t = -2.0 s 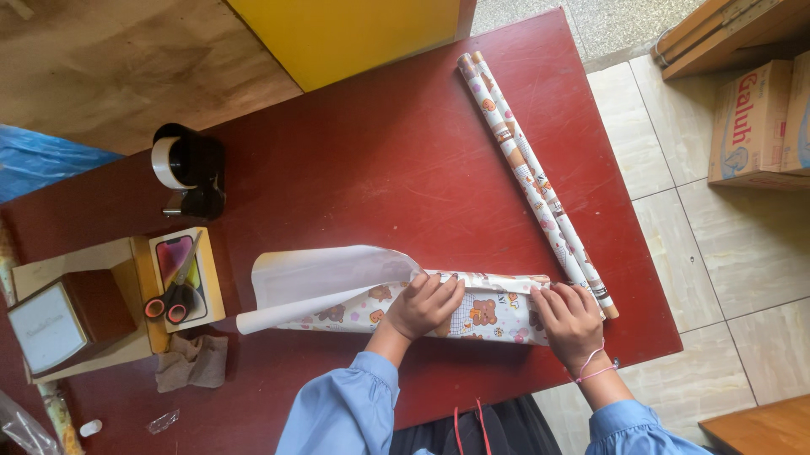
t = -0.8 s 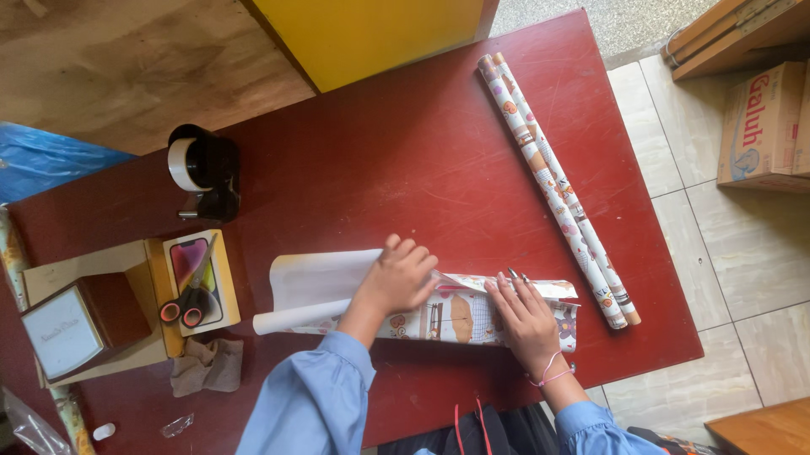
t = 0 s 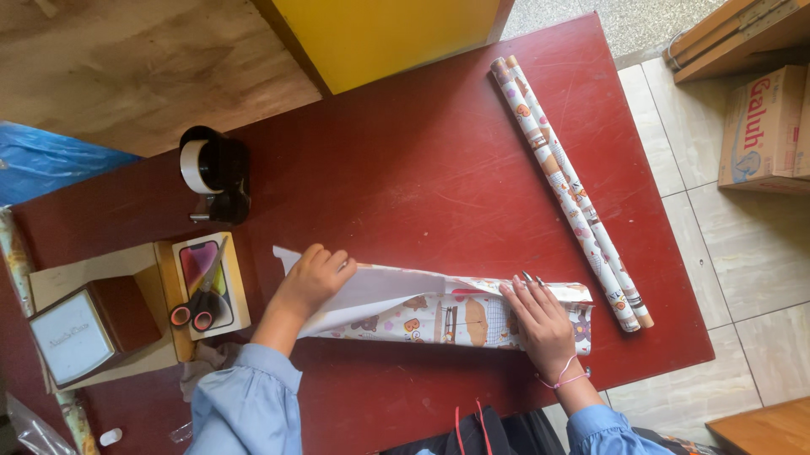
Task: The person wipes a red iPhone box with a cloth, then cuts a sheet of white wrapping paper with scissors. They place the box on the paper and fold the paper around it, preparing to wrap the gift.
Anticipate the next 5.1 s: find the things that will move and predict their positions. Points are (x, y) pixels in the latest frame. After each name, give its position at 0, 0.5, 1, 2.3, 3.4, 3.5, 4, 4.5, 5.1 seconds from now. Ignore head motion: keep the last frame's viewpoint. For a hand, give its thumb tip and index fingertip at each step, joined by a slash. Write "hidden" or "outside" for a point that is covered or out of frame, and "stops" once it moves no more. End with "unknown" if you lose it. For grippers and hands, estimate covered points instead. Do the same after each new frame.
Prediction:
left hand: (345, 268)/(349, 265) (448, 279)/(449, 283) (433, 281)/(437, 281) (345, 279)/(353, 265) (440, 298)/(451, 282) (452, 301)/(460, 285) (468, 302)/(476, 285) stops
right hand: (519, 307)/(505, 283) (517, 306)/(506, 282) (517, 305)/(505, 282) (519, 302)/(506, 281) (512, 303)/(507, 285) (513, 304)/(508, 285) (549, 299)/(542, 285) (546, 308)/(540, 288) (557, 311)/(575, 288)

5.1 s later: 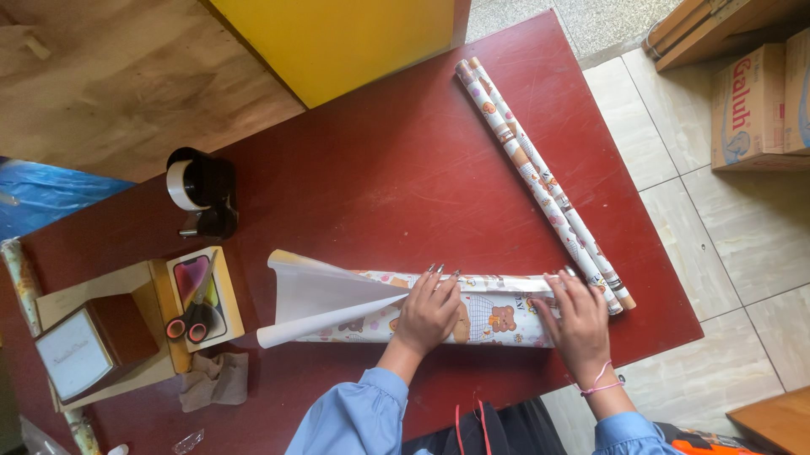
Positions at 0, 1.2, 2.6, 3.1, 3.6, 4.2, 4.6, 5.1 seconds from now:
left hand: (455, 301)/(457, 286) (464, 300)/(473, 283) (472, 301)/(472, 286) (472, 300)/(473, 286) (475, 301)/(474, 286) (479, 300)/(479, 284) (484, 298)/(485, 283) (478, 301)/(476, 276)
right hand: (538, 302)/(553, 278) (548, 284)/(554, 291) (563, 287)/(575, 278) (573, 282)/(574, 271) (556, 278)/(556, 263) (548, 297)/(554, 272) (547, 311)/(550, 281) (548, 304)/(536, 291)

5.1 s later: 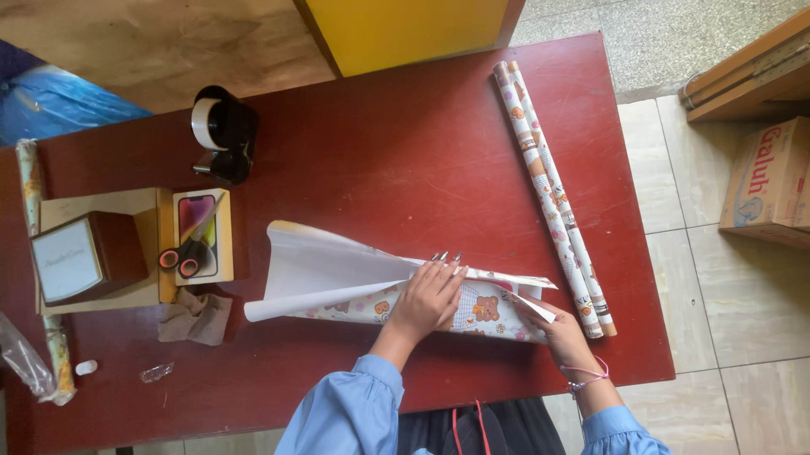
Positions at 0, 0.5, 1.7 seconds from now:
bear-print wrapping paper sheet: (402, 293) (379, 280) (393, 275)
red iPhone box: hidden (440, 295) (393, 272)
left hand: (458, 291)/(462, 266) (394, 338)/(406, 325) (378, 344)/(388, 329)
right hand: (527, 312)/(519, 298) (526, 284)/(517, 283) (415, 312)/(421, 240)

